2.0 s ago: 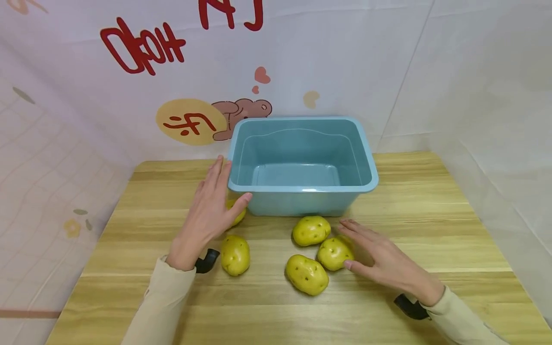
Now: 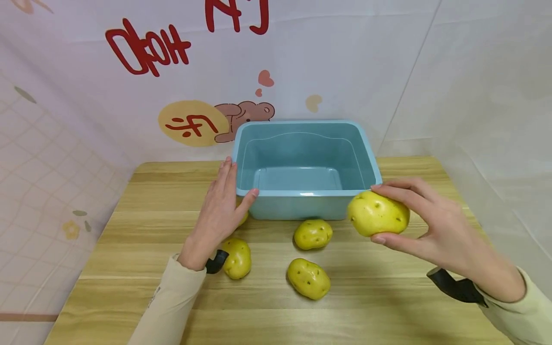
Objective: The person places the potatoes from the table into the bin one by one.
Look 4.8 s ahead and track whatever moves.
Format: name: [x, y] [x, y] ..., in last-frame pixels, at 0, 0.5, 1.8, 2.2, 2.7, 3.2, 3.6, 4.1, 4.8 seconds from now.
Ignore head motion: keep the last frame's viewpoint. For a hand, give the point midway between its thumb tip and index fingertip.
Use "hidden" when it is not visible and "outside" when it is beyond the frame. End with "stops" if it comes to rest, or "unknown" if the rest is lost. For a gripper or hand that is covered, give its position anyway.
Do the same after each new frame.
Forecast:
yellow potato: [378, 214] [346, 175] [315, 172] [323, 185] stops
right hand: [378, 216] [346, 176] [309, 172] [311, 161] [325, 196] [303, 268] [294, 284] [297, 285] [300, 284]

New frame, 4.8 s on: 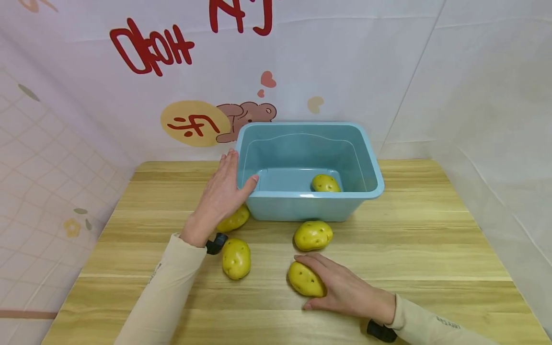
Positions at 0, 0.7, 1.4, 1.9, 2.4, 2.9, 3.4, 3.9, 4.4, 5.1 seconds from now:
yellow potato: [306, 279] [308, 280] [323, 258] [352, 202] [350, 151] [328, 138] [314, 135] [307, 143] [327, 169] [327, 169]
right hand: [300, 285] [304, 283] [319, 262] [347, 206] [344, 154] [323, 141] [311, 137] [305, 147] [299, 146] [325, 160]

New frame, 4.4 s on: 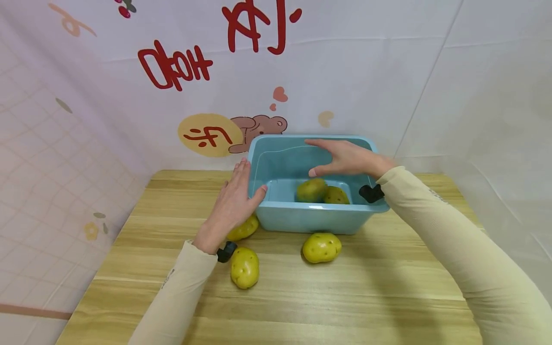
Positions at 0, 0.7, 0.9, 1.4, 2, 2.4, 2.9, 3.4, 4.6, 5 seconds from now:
yellow potato: [321, 247] [321, 247] [321, 247] [321, 247] [320, 250] [319, 260] [318, 259] [317, 259] [324, 257] [332, 252]
right hand: [309, 158] [334, 172] [336, 198] [324, 256] [314, 259] [314, 264] [313, 264] [313, 264] [318, 262] [326, 255]

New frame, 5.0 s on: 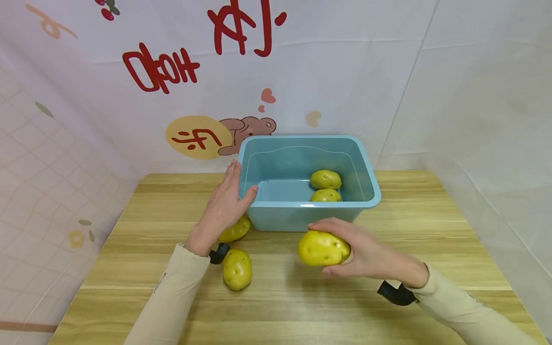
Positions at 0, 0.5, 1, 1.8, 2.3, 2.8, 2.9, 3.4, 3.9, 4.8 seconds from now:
yellow potato: [323, 248] [334, 222] [330, 194] [319, 157] [311, 154] [305, 159] [305, 160] [304, 168] hidden hidden
right hand: [318, 252] [326, 226] [322, 198] [313, 159] [306, 155] [302, 161] [302, 162] [299, 169] [303, 162] [354, 168]

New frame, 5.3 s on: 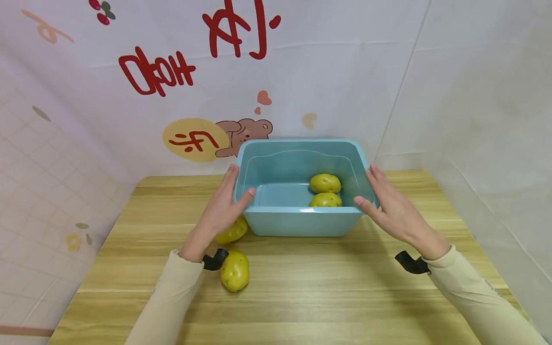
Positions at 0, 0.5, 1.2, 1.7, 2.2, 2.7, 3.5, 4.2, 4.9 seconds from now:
yellow potato: [233, 230] [233, 230] [233, 230] [233, 230] [231, 226] [230, 228] [224, 229] [214, 224] [212, 211]
left hand: [245, 176] [226, 184] [221, 207] [229, 219] [234, 226] [235, 227] [229, 230] [219, 225] [213, 212]

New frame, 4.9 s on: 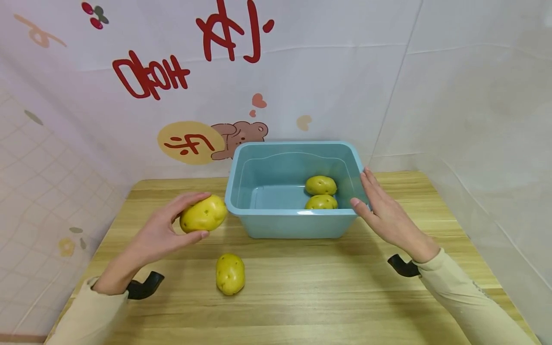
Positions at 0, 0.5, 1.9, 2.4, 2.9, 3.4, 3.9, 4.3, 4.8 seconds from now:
yellow potato: [204, 215] [221, 195] [305, 156] [313, 165] [310, 165] [283, 187] stops
left hand: [208, 215] [226, 198] [300, 159] [305, 166] [300, 166] [298, 165] [294, 146] [273, 164] [231, 195]

